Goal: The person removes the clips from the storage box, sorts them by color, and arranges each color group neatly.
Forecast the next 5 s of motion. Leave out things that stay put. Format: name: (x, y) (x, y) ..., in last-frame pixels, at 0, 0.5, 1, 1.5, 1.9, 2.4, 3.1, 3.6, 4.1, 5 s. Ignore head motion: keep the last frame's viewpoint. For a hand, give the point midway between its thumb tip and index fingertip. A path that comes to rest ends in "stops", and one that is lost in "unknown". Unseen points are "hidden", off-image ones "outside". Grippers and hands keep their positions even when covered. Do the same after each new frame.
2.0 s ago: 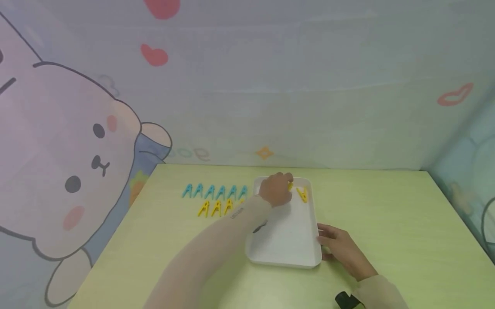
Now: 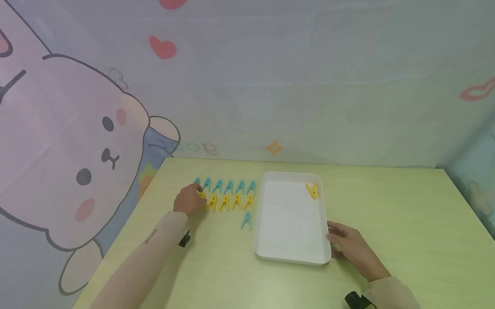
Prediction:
yellow clip: (312, 191) (312, 191) (312, 191) (312, 191) (312, 191) (312, 191) (315, 193) (315, 195) (312, 195) (281, 174)
left hand: (204, 194) (204, 195) (218, 172) (251, 160) (283, 163) (307, 172) (309, 190) (308, 192) (305, 192) (279, 174)

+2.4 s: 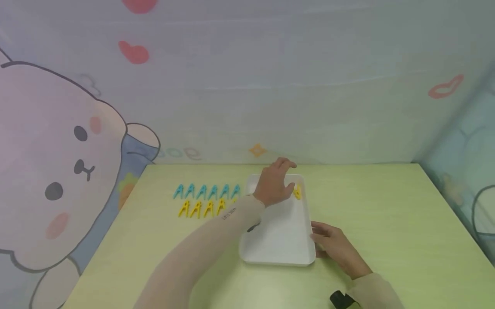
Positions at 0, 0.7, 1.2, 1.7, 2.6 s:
yellow clip: (298, 192) (299, 193) (299, 195) (296, 195) (265, 177)
left hand: (290, 173) (293, 190) (293, 193) (290, 192) (263, 176)

